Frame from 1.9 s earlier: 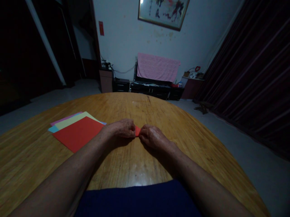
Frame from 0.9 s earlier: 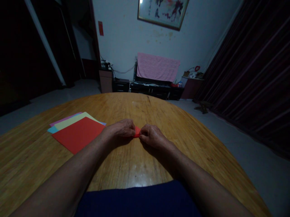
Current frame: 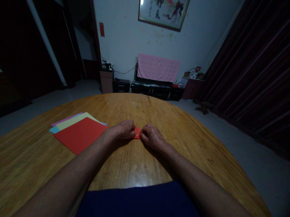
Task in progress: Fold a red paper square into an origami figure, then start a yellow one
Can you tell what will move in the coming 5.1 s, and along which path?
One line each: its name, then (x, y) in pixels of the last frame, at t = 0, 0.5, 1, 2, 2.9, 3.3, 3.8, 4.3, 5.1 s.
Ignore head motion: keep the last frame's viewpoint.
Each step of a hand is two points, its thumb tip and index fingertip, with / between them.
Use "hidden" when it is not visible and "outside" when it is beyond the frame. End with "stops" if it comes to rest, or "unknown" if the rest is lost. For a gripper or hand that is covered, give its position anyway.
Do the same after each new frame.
left hand: (133, 134)/(132, 135) (134, 134)/(131, 137) (131, 135)/(130, 136) (128, 135)/(133, 140) (129, 136)/(130, 141) (127, 137)/(130, 139) (137, 132)/(136, 137) (138, 134)/(136, 135) (131, 135)/(125, 135)
right hand: (142, 134)/(142, 136) (143, 133)/(144, 136) (144, 133)/(143, 134) (146, 133)/(143, 133) (144, 138)/(139, 142) (144, 138)/(142, 143) (145, 139)/(140, 141) (145, 138)/(140, 141) (155, 137)/(152, 142)

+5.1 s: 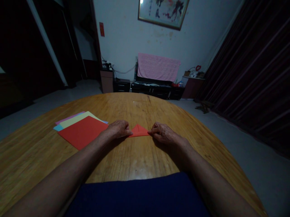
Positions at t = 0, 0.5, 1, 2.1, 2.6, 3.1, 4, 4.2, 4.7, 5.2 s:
folded red origami paper: (139, 131) (138, 132) (140, 131) (141, 130) (144, 120) (146, 121) (140, 131) stops
left hand: (131, 133)/(126, 133) (126, 132)/(126, 132) (132, 136)/(130, 140) (135, 133)/(135, 134) (141, 128)/(140, 129) (143, 128)/(144, 126) (134, 134)/(132, 136) (136, 134)/(134, 138) (131, 133)/(129, 137) (133, 131)/(129, 136)
right hand: (154, 134)/(152, 139) (152, 134)/(151, 139) (151, 133)/(151, 138) (149, 131)/(147, 129) unknown

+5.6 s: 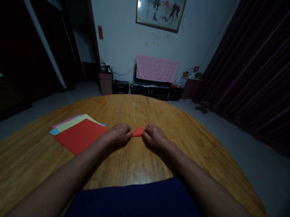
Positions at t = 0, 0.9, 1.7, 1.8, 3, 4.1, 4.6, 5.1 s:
left hand: (131, 133)/(127, 138) (130, 133)/(126, 138) (131, 133)/(127, 137) (130, 133)/(127, 137) (133, 135)/(132, 139) (138, 138)/(136, 141) (133, 136)/(128, 138) (131, 133)/(130, 134)

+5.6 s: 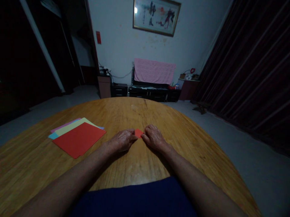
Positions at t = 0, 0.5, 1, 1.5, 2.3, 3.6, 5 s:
folded red origami paper: (138, 133) (141, 135) (141, 135) (137, 135) (140, 135) (135, 133) (134, 138)
left hand: (136, 139)/(134, 145) (136, 139)/(134, 144) (137, 140)/(135, 144) (135, 141)/(136, 144) (134, 141)/(136, 143) (132, 140)/(134, 141) (130, 141)/(131, 139)
right hand: (142, 134)/(145, 136) (148, 134)/(147, 135) (151, 132)/(146, 130) (142, 136)/(142, 137) (151, 136)/(147, 133) (140, 140)/(137, 138) (138, 139)/(135, 134)

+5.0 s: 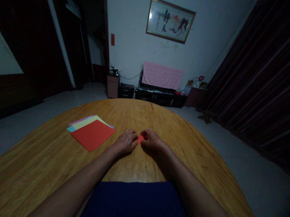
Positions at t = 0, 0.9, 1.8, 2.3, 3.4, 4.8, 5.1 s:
folded red origami paper: (140, 139) (140, 135) (143, 133) (147, 141) (146, 144) (145, 145) (143, 145)
left hand: (137, 142)/(137, 140) (135, 137)/(136, 137) (139, 136)/(141, 137) (140, 134)/(141, 130) (140, 135)/(138, 137) (139, 136)/(136, 138) (138, 136)/(135, 137)
right hand: (144, 141)/(142, 136) (141, 138)/(139, 136) (146, 132)/(140, 136) (143, 136)/(144, 138) (142, 136)/(143, 140) (141, 135)/(143, 140) (139, 135)/(141, 141)

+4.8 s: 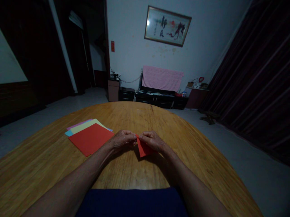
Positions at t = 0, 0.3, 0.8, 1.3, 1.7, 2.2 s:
right hand: (139, 137)/(141, 143) (138, 138)/(140, 144) (137, 137)/(140, 143) (136, 139)/(140, 145) (135, 138)/(138, 143) (138, 133)/(140, 137)

